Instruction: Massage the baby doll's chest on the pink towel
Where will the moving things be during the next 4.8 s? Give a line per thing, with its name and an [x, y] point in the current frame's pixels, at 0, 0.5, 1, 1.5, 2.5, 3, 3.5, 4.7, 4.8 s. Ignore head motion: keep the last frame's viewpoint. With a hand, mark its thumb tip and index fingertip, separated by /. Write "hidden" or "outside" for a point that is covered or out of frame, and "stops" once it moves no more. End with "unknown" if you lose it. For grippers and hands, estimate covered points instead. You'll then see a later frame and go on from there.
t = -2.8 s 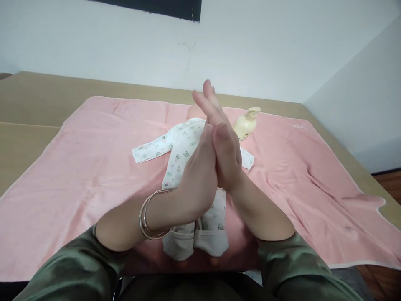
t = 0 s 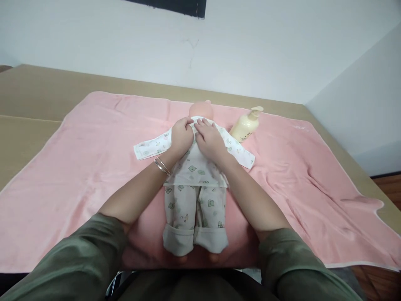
left hand: [187, 126]/[194, 122] [190, 127]/[194, 120] [187, 125]/[193, 121] [190, 128]/[195, 126] [196, 136]/[199, 138] [194, 130]/[196, 126] [193, 129]/[196, 130] [195, 129]/[192, 120] [197, 132]/[193, 123]
right hand: [198, 133]/[193, 123] [195, 137]/[193, 123] [193, 139]/[190, 125] [199, 140]/[206, 126] [205, 130]/[207, 125] [203, 128]/[207, 124] [202, 130]/[205, 127] [202, 132]/[207, 125] [203, 129]/[208, 124]

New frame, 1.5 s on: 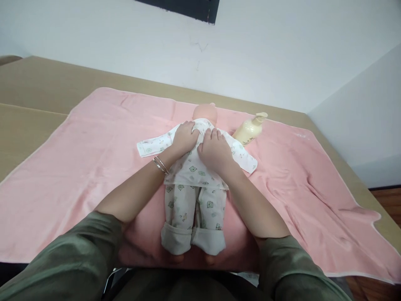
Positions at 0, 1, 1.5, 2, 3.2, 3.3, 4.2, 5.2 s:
left hand: [194, 129]/[199, 128] [199, 137]/[202, 140] [198, 131]/[200, 128] [197, 131]/[199, 131] [199, 131]/[196, 121] [201, 133]/[197, 124] [200, 131]/[198, 131] [200, 130]/[198, 127]
right hand: [202, 141]/[210, 128] [208, 132]/[211, 127] [207, 130]/[210, 126] [206, 131]/[209, 129] stops

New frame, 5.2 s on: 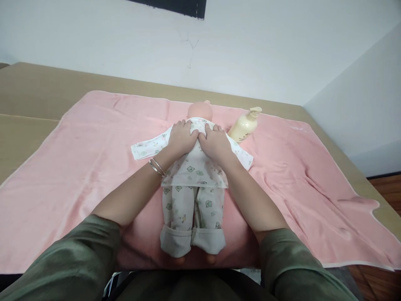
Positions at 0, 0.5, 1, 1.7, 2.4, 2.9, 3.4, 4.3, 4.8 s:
right hand: [201, 132]/[207, 124] [203, 129]/[206, 130] [201, 132]/[205, 132] [201, 133]/[201, 133] [198, 131]/[207, 125] [201, 128]/[207, 126] [201, 128]/[206, 127] [203, 129]/[202, 127] [200, 132]/[207, 128]

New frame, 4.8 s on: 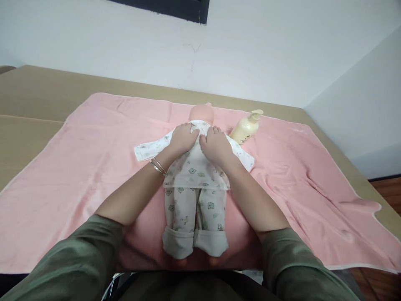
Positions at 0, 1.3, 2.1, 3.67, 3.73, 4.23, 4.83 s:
left hand: [196, 129]/[196, 133] [194, 130]/[198, 129] [196, 129]/[197, 124] [224, 108]/[237, 122] [228, 101]/[244, 117] [232, 90]/[255, 99] [215, 117]/[215, 126]
right hand: [202, 134]/[209, 129] [200, 137]/[201, 127] [205, 129]/[207, 124] [251, 101]/[247, 88] [257, 100]/[254, 86] [243, 101]/[243, 99] [246, 102]/[237, 108]

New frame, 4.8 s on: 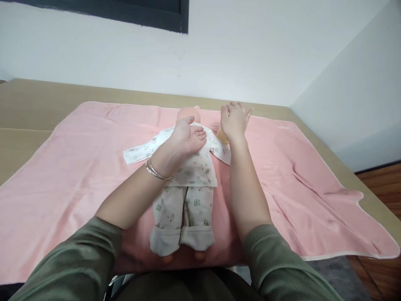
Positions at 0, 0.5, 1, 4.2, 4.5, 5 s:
left hand: [195, 117]/[200, 127] [182, 114]/[186, 120] [159, 98]/[183, 91] [162, 110]/[170, 96] [174, 117]/[180, 115] [176, 130]/[181, 126]
right hand: [225, 102]/[219, 109] [226, 103]/[220, 108] [158, 128]/[157, 94] [163, 124]/[151, 129] [191, 115]/[184, 108] [187, 130]/[194, 124]

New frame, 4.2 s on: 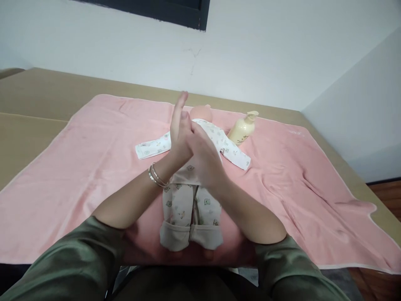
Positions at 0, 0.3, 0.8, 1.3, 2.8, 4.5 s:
left hand: [183, 109]/[190, 95] [190, 116]/[195, 113] [189, 128]/[194, 125] [188, 128]/[194, 126] [197, 131]/[196, 128] [197, 137]/[198, 136]
right hand: [188, 123]/[174, 127] [212, 115]/[203, 108] [201, 130]/[207, 124] [199, 131]/[201, 122] [202, 139]/[203, 137] [202, 130]/[205, 126]

